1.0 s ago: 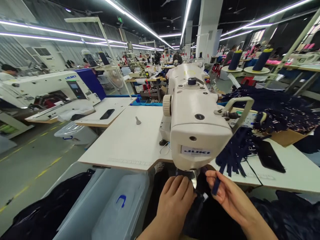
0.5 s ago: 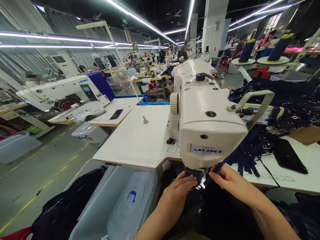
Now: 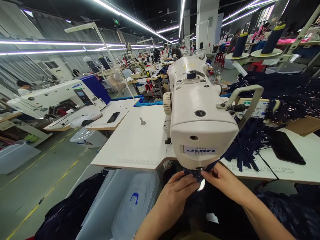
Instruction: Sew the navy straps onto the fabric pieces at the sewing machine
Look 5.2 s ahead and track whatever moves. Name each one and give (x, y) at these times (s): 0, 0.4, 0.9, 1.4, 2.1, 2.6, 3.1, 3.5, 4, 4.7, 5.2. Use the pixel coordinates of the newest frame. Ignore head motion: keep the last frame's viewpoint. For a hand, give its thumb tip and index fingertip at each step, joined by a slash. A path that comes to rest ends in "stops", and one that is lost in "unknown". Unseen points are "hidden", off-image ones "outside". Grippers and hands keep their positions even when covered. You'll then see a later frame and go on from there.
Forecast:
navy fabric garment piece: (202, 203) (205, 203) (205, 203) (206, 201) (207, 199) (206, 199) (205, 202) (208, 199) (209, 196) (206, 197) (211, 217)
left hand: (187, 188)/(202, 185) (190, 191)/(203, 185) (197, 191)/(202, 181) (201, 190)/(199, 175) (201, 189)/(199, 173) (204, 193)/(197, 174) (203, 192)/(200, 176) (204, 191)/(201, 173) (204, 189)/(199, 173) (199, 187)/(200, 174) (210, 218)/(201, 226)
right hand: (202, 171)/(201, 168) (201, 171)/(200, 166) (200, 162)/(198, 159) (197, 158)/(194, 156) (196, 159)/(195, 159) (195, 160)/(196, 162) unknown

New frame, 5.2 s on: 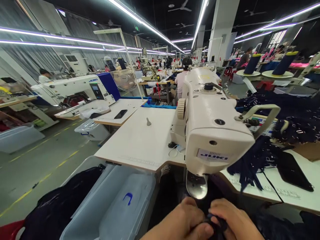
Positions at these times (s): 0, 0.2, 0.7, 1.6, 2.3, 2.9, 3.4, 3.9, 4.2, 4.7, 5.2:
navy fabric garment piece: (213, 225) (199, 213) (208, 208) (211, 208) (229, 209) (210, 199) (204, 206) (207, 207) stops
left hand: (212, 226)/(201, 233) (191, 194)/(188, 206) (201, 203)/(206, 188) (205, 195)/(203, 182) outside/(203, 182) (175, 189)/(179, 176) (189, 195)/(199, 186) (192, 196)/(200, 185) (190, 196)/(201, 186) (193, 195)/(201, 186) (194, 194)/(201, 185)
right hand: (214, 212)/(207, 214) (206, 189)/(200, 187) (205, 172)/(205, 173) (207, 172)/(206, 175) (248, 196)/(249, 196) (230, 183)/(227, 180) (210, 182)/(209, 178) (206, 179)/(200, 175) (206, 177)/(199, 178) (206, 177)/(202, 183) (205, 177)/(204, 185)

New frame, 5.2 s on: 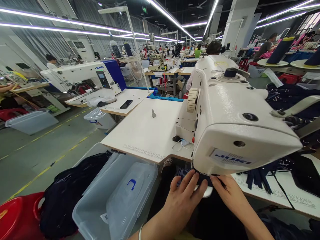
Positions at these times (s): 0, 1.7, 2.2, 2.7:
navy fabric garment piece: (213, 207) hidden hidden (205, 226)
navy strap with slider: hidden (168, 195) (152, 181) (203, 192)
left hand: (197, 191)/(205, 183) (156, 190)/(147, 201) (129, 179)/(126, 181) (196, 187)/(195, 187)

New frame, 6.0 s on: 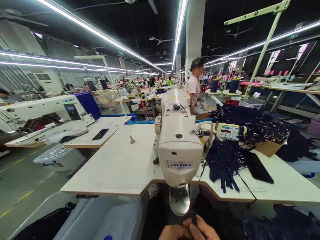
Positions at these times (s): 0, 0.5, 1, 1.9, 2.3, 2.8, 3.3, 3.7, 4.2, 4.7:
navy fabric garment piece: hidden hidden outside outside (186, 236) (191, 229) (195, 227) (197, 227) (197, 225) (195, 225)
navy strap with slider: hidden hidden (198, 213) (209, 221) (192, 194) (190, 191) hidden hidden hidden hidden

